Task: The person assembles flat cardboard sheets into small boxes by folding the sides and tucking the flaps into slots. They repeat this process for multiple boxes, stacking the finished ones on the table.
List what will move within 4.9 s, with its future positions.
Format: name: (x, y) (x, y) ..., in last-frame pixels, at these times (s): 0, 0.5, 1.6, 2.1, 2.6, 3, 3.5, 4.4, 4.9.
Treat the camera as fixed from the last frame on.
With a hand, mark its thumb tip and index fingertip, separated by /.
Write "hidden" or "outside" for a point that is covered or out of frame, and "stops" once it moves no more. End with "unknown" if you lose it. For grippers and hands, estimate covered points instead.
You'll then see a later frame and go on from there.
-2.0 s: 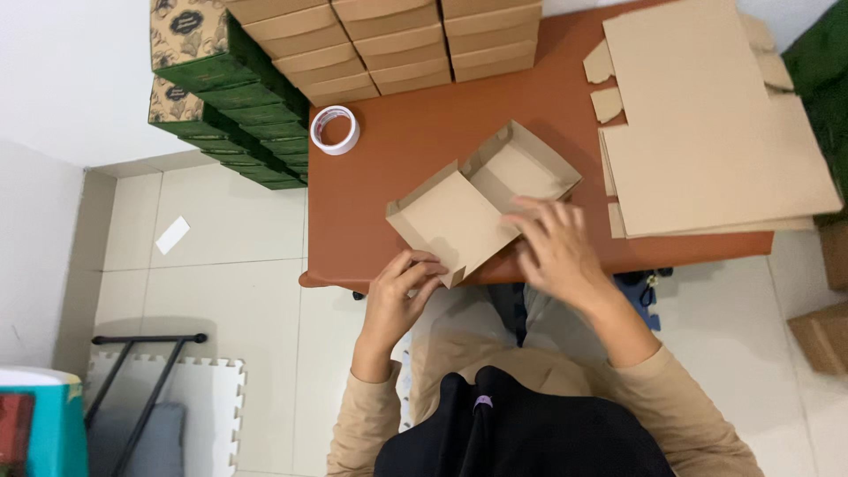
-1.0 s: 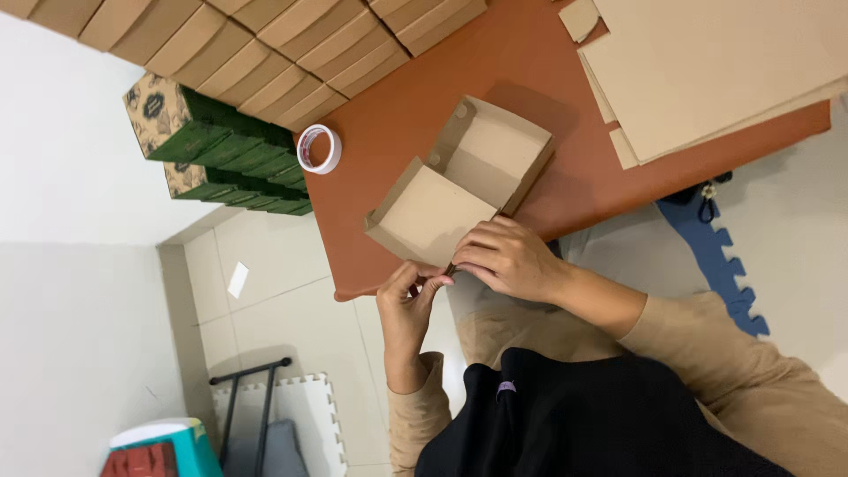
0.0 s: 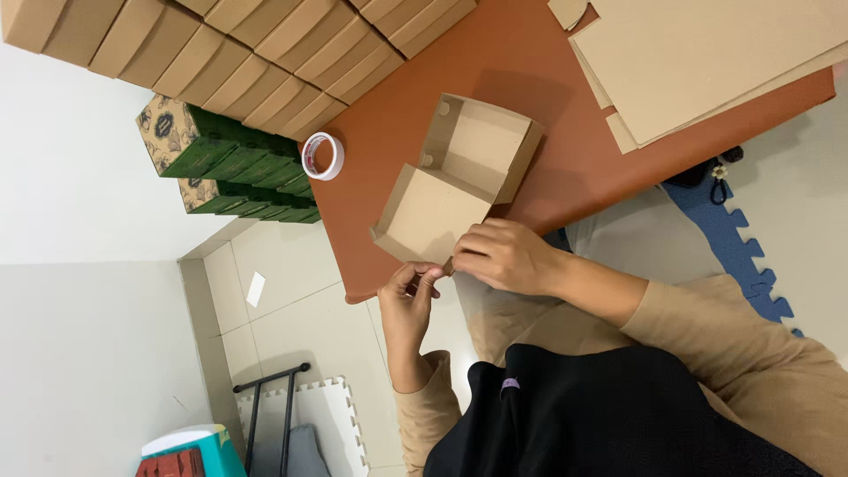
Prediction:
small brown cardboard box with hinged lid: (456, 186) (463, 183) (467, 179) (472, 177) (466, 174) (456, 177) (455, 186) (442, 179) (430, 201)
left hand: (446, 265)/(444, 272) (452, 263)/(450, 262) (445, 258)/(451, 262) (445, 255)/(451, 262) (463, 258)/(461, 259) (460, 268)/(462, 265) (487, 270)/(475, 274) (497, 244)/(478, 237) (479, 224)/(483, 220)
right hand: (454, 261)/(458, 264) (462, 270)/(472, 275) (457, 275)/(474, 277) (459, 282)/(469, 279) (469, 256)/(479, 264) (465, 244)/(458, 237) (504, 265)/(482, 256) (493, 258)/(478, 226) (501, 216)/(500, 214)

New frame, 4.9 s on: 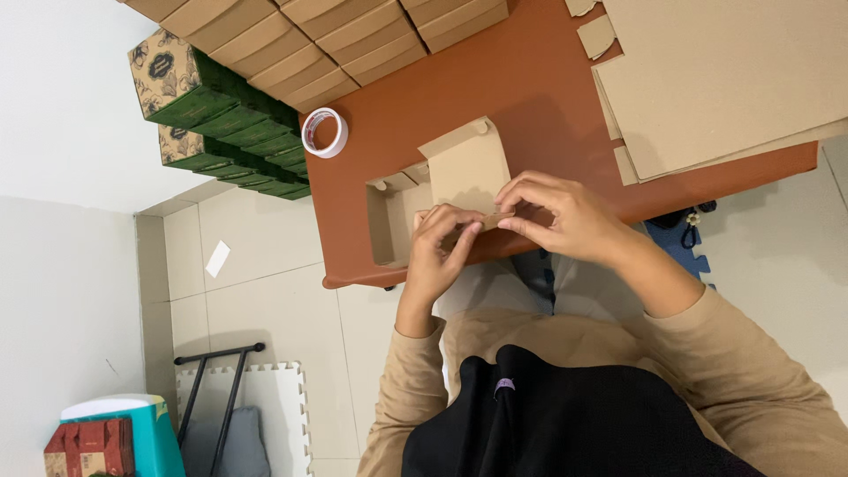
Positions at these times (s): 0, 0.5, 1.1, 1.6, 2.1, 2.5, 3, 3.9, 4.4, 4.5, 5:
small brown cardboard box with hinged lid: (437, 195) (432, 197) (431, 196) (433, 197) (427, 210) (425, 212) (423, 210) (429, 214) (430, 201) (421, 204) (460, 167)
left hand: (480, 225)/(486, 222) (488, 228)/(491, 225) (491, 228)/(493, 227) (488, 232)/(489, 230) (491, 239)/(492, 245) (488, 239)/(490, 239) (485, 234)/(487, 241) (503, 244)/(511, 244) (497, 231)/(493, 236) (490, 224)/(489, 230) (433, 173)/(408, 156)
right hand: (504, 221)/(504, 219) (507, 226)/(509, 226) (506, 230)/(510, 234) (513, 215)/(517, 213) (497, 217)/(497, 225) (493, 217)/(494, 223) (493, 219)/(493, 225) (509, 233)/(504, 234) (504, 216)/(488, 209) (492, 207)/(481, 185) (515, 149)/(511, 114)

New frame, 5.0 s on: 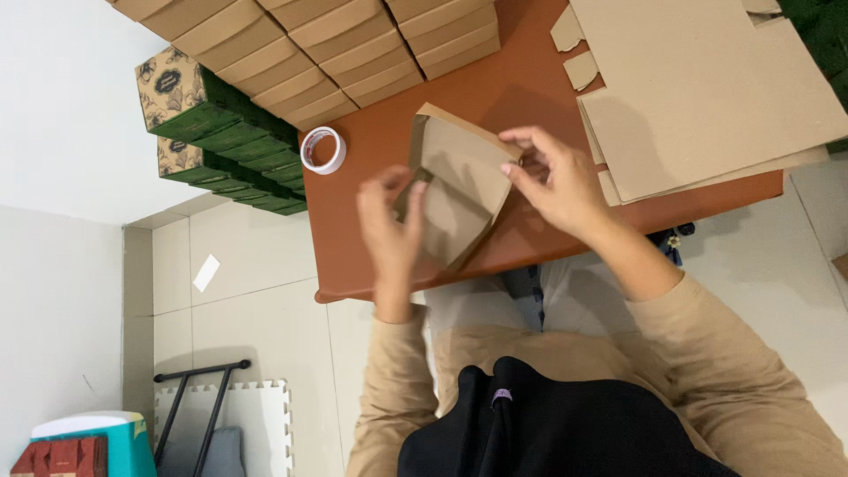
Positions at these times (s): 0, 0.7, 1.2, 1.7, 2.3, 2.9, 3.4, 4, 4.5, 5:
small brown cardboard box with hinged lid: (454, 186) (441, 192) (455, 209) (457, 216) (457, 215) (457, 214) (455, 212) (462, 193) outside outside
left hand: (429, 190)/(406, 174) (398, 188)/(398, 179) (407, 235)/(412, 195) (422, 269)/(418, 236) (427, 265)/(421, 241) (431, 263)/(423, 242) (435, 265)/(416, 237) (425, 246)/(408, 213) (436, 233)/(410, 207) (440, 231)/(425, 211)
right hand: (506, 170)/(503, 138) (493, 170)/(479, 142) (504, 204)/(488, 199) (520, 223)/(489, 205) (502, 240)/(482, 215) (503, 233)/(488, 215) (497, 247)/(497, 206) (517, 221)/(518, 191) outside outside

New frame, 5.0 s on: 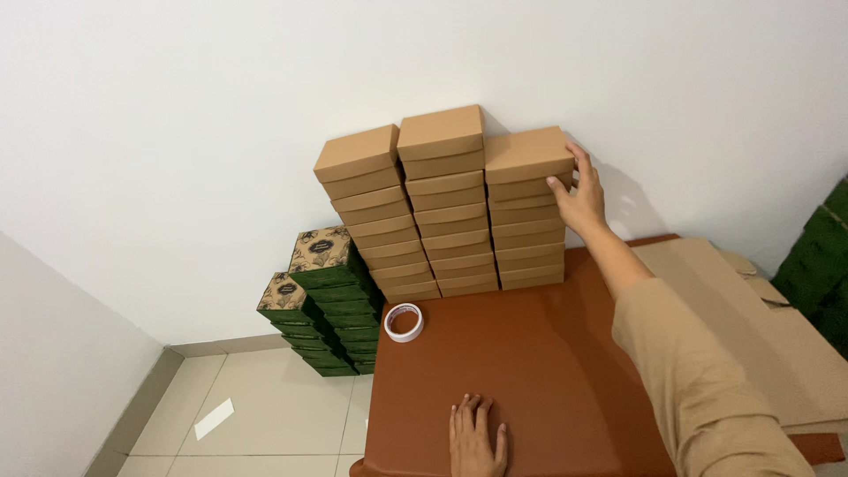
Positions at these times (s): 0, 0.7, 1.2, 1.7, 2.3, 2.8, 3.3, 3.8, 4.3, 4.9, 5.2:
die-cut cardboard sheet: (742, 331) (742, 331) (742, 331) (735, 337) (737, 337) (738, 338) (756, 328) (714, 394) (527, 408) (546, 403) (493, 408)
left hand: (502, 425)/(490, 399) (497, 426)/(487, 400) (501, 427)/(491, 403) (501, 426)/(493, 404) (502, 426)/(493, 404) (502, 425)/(493, 405) (502, 427)/(491, 402) (515, 458)/(447, 408) outside/(478, 476) outside (412, 460)/(408, 436)
right hand: (552, 179)/(566, 145) (632, 327)/(673, 298) (657, 388)/(719, 365) (686, 385)/(700, 389) (677, 395)/(701, 384) (688, 389)/(696, 385) (787, 373)/(769, 355) (809, 471)/(768, 434) (620, 433)/(583, 426) outside/(535, 458) outside/(553, 457)

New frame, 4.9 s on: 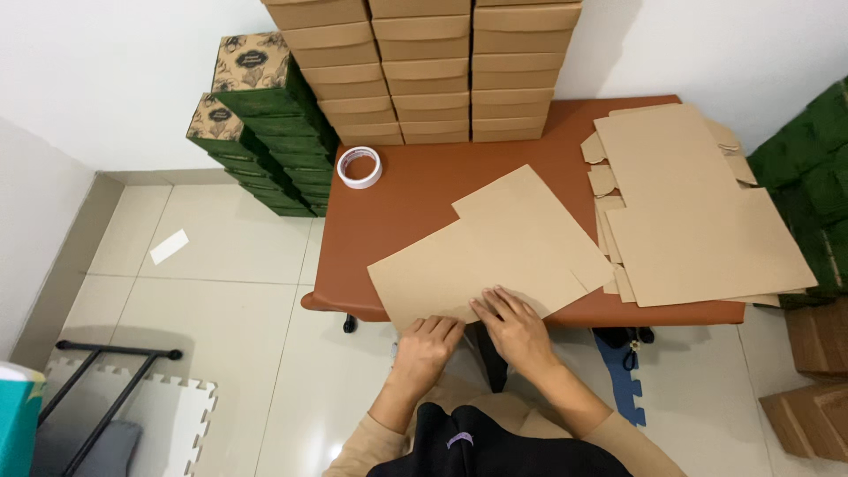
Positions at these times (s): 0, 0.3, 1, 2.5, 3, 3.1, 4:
die-cut cardboard sheet: (493, 258) (440, 259) (427, 261) (479, 232) stops
left hand: (451, 333)/(459, 324) (359, 297)/(355, 277) (452, 349)/(442, 313) (445, 304)/(430, 284) stops
right hand: (487, 319)/(474, 303) (491, 365)/(489, 304) (498, 336)/(485, 322) (522, 298)/(514, 259) (440, 342)/(438, 307) (438, 339)/(435, 305) (460, 336)/(464, 301)

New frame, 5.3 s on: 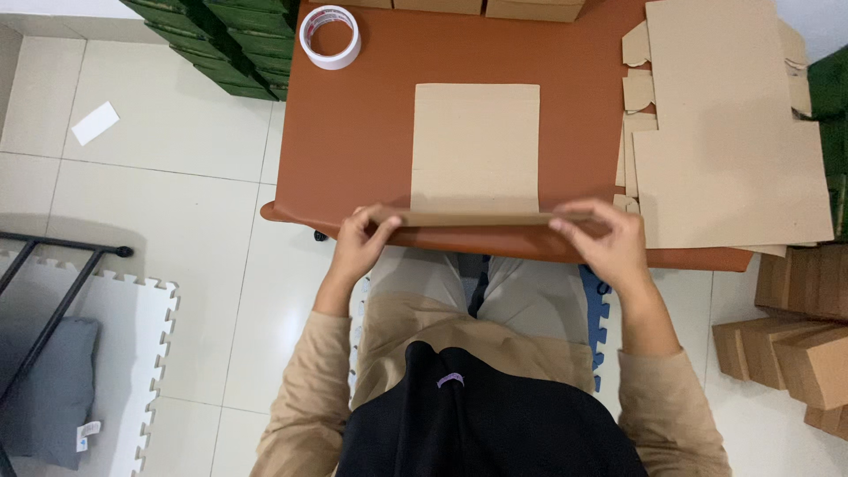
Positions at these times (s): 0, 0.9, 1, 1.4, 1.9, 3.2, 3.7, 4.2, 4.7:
die-cut cardboard sheet: (476, 166) (468, 153) (468, 154) (469, 151) (466, 151) (455, 182) (464, 185) (463, 166) (467, 153)
left hand: (401, 219)/(398, 219) (407, 179)/(394, 165) (406, 179)/(404, 160) (404, 176)/(407, 155) (404, 178)/(408, 154) (437, 245)/(430, 205) (404, 183)/(420, 168) (403, 126)/(402, 74) (433, 250)/(432, 244)
right hand: (553, 224)/(556, 211) (515, 185)/(518, 159) (462, 222)/(471, 182) (435, 245)/(443, 207) (477, 230)/(484, 194) (482, 241)/(477, 214) (499, 259)/(495, 226) (475, 251)/(469, 246) (479, 249)/(475, 244)

